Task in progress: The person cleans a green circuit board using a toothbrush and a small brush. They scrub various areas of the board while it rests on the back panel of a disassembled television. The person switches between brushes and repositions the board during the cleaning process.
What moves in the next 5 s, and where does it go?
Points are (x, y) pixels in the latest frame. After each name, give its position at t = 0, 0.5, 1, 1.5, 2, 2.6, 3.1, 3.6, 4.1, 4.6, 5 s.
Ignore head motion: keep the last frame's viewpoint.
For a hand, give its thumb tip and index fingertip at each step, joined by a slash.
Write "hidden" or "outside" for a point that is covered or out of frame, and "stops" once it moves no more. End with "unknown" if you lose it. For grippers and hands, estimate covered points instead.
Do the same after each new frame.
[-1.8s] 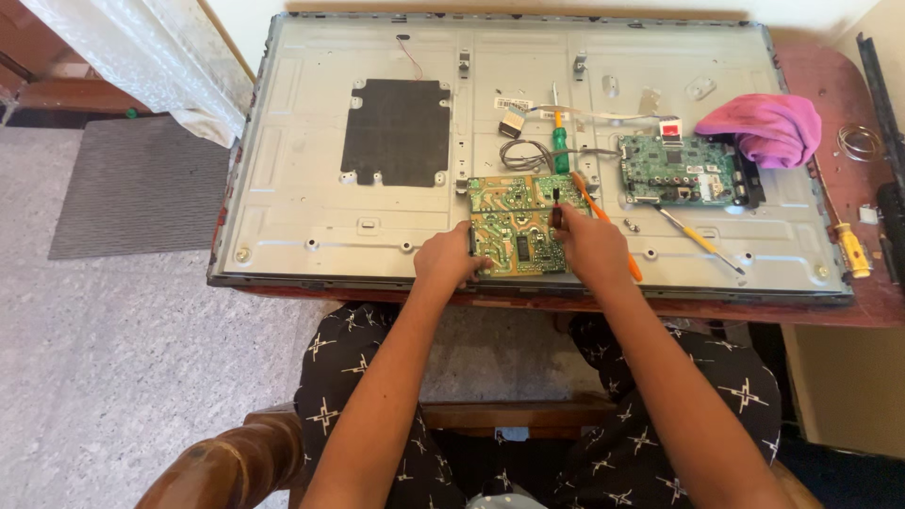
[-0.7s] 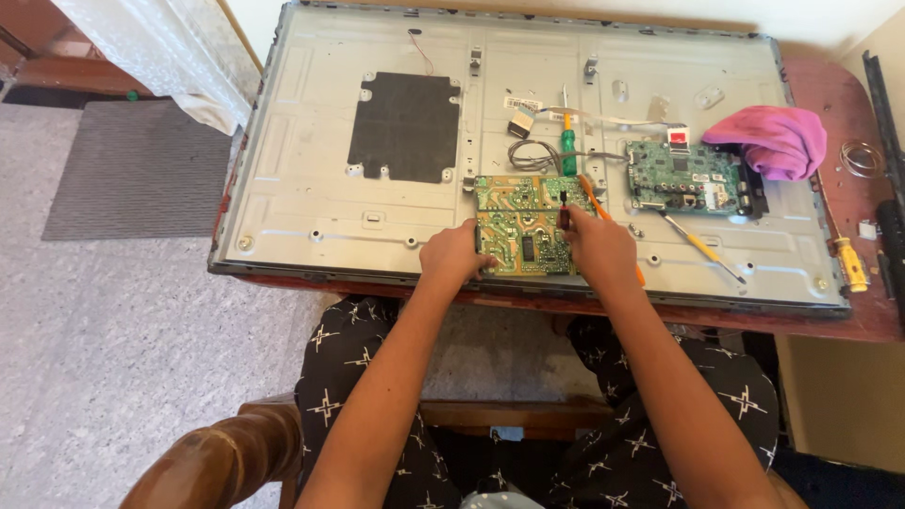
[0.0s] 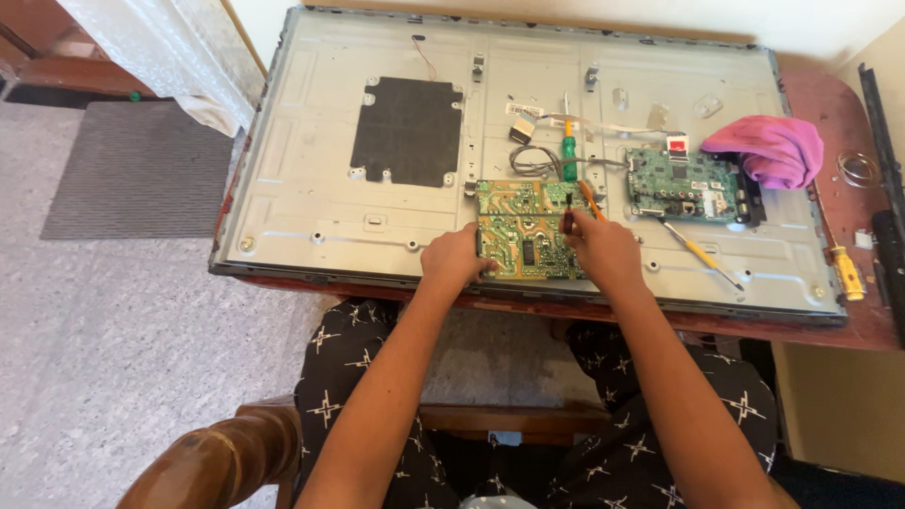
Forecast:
right hand: (566, 238)/(567, 226) (566, 235)/(569, 224) (567, 225)/(566, 212) (567, 223)/(571, 199) (565, 221)/(569, 211) stops

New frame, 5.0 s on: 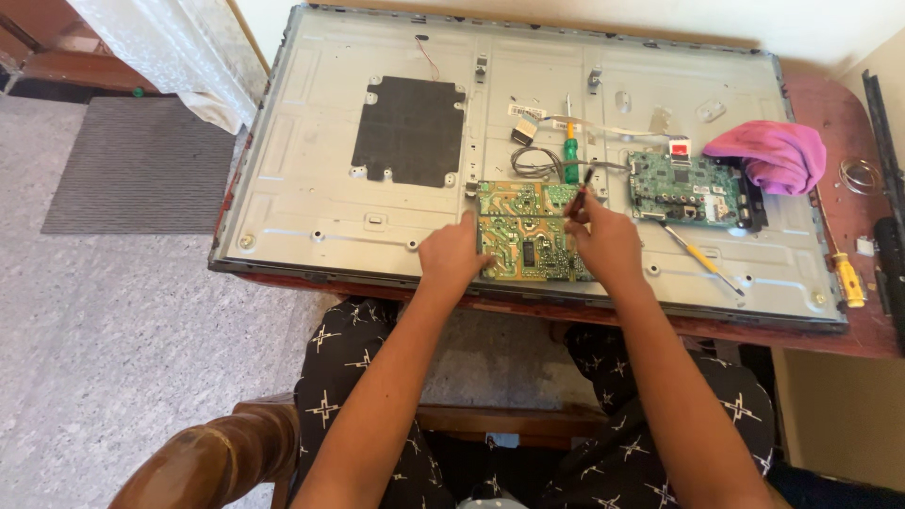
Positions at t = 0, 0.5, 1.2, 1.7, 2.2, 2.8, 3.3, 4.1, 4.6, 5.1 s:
green and tan circuit board: (533, 230) (551, 227) (551, 227) (551, 227) (551, 227) (551, 227) (551, 227) (551, 227) (551, 227) (541, 227)
orange toothbrush: (629, 259) (616, 232) (631, 233) (632, 240) (637, 234) (624, 282) (643, 228) (653, 214) stops
small red and black brush tool: (578, 201) (530, 226) (495, 188) (500, 192) (501, 194) (501, 193) (501, 196) (531, 212) (561, 218) (580, 222)
left hand: (497, 262)/(469, 221) (541, 238)/(535, 228) (504, 189)/(496, 187) (507, 198)/(502, 195) (510, 199)/(503, 196) (511, 199)/(503, 195) (514, 200)/(509, 195) (538, 225)/(536, 213) (536, 255)/(533, 210) (505, 277)/(499, 227)
right hand: (568, 222)/(569, 211) (604, 250)/(610, 231) (650, 246)/(644, 237) (665, 256)/(630, 239) (662, 258)/(629, 237) (654, 280)/(619, 269) (643, 261)/(647, 226) (581, 241)/(591, 208) (551, 238)/(554, 229) (570, 239)/(567, 230)

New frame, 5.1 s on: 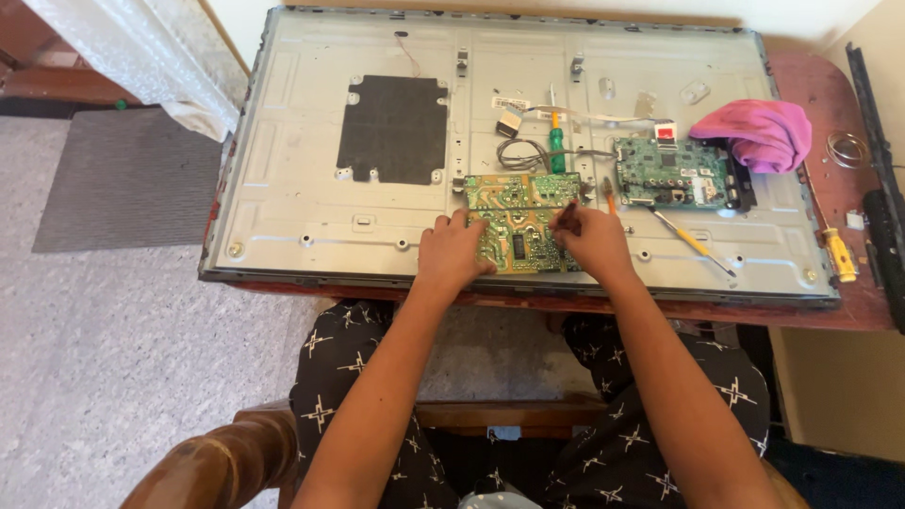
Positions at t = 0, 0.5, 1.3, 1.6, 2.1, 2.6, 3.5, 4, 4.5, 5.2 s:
small red and black brush tool: (566, 216) (632, 203) (542, 221) (605, 192) (567, 203) (553, 208) (555, 201) (557, 208) stops
right hand: (558, 233)/(554, 224) (600, 199)/(605, 191) (531, 251)/(537, 233) (586, 218)/(594, 200) (557, 220)/(562, 210) (552, 226)/(555, 215) (554, 216)/(555, 206) (556, 224)/(556, 212) stops

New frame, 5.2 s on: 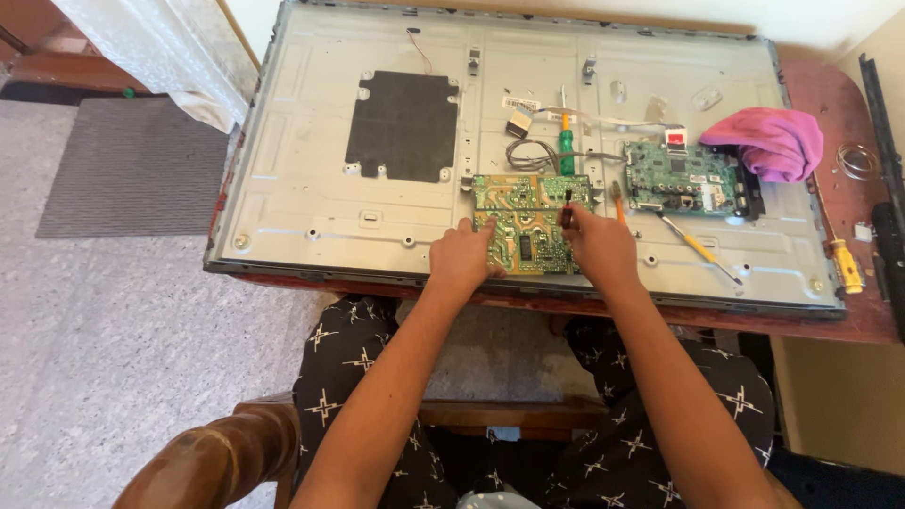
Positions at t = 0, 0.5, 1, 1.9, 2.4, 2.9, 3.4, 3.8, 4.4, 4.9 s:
orange toothbrush: (621, 213) (621, 213) (621, 213) (621, 213) (621, 213) (621, 213) (621, 213) (621, 213) (631, 237) (625, 223)
small red and black brush tool: (566, 215) (570, 210) (573, 204) (572, 209) (569, 209) (570, 207) (570, 207) (523, 228) (505, 211) (501, 210)
left hand: (502, 278)/(493, 218) (502, 280)/(492, 218) (502, 280)/(491, 219) (501, 280)/(490, 219) (501, 279)/(490, 219) (501, 281)/(489, 220) (501, 280)/(492, 220) (548, 245)/(548, 223) (530, 213)/(532, 199) (528, 213)/(530, 199)
right hand: (565, 232)/(566, 219) (563, 227)/(564, 216) (564, 219)/(568, 208) (563, 219)/(563, 211) (559, 226)/(562, 216) (562, 220)/(563, 210) (560, 218)/(562, 207) (527, 262)/(524, 247) (630, 253)/(633, 226) (646, 237)/(627, 222)

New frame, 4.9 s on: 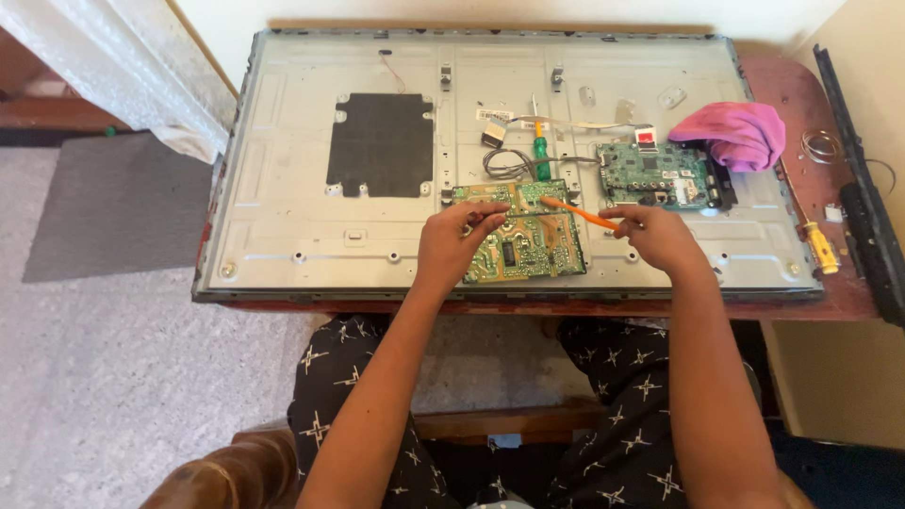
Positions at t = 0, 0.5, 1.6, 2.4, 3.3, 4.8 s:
orange toothbrush: (597, 221) (598, 238) (602, 220) (618, 247) (583, 194) (583, 194)
small red and black brush tool: (478, 218) (475, 220) (476, 220) (476, 213) (585, 209) (546, 209)
left hand: (504, 218)/(505, 205) (504, 219)/(505, 205) (505, 219)/(505, 208) (491, 219)/(499, 203) (472, 254)/(444, 224) (487, 286)/(451, 221)
right hand: (626, 230)/(606, 217) (630, 245)/(600, 235) (631, 240)/(600, 221) (625, 269)/(625, 245) (578, 233)/(582, 230) (538, 222)/(534, 213)

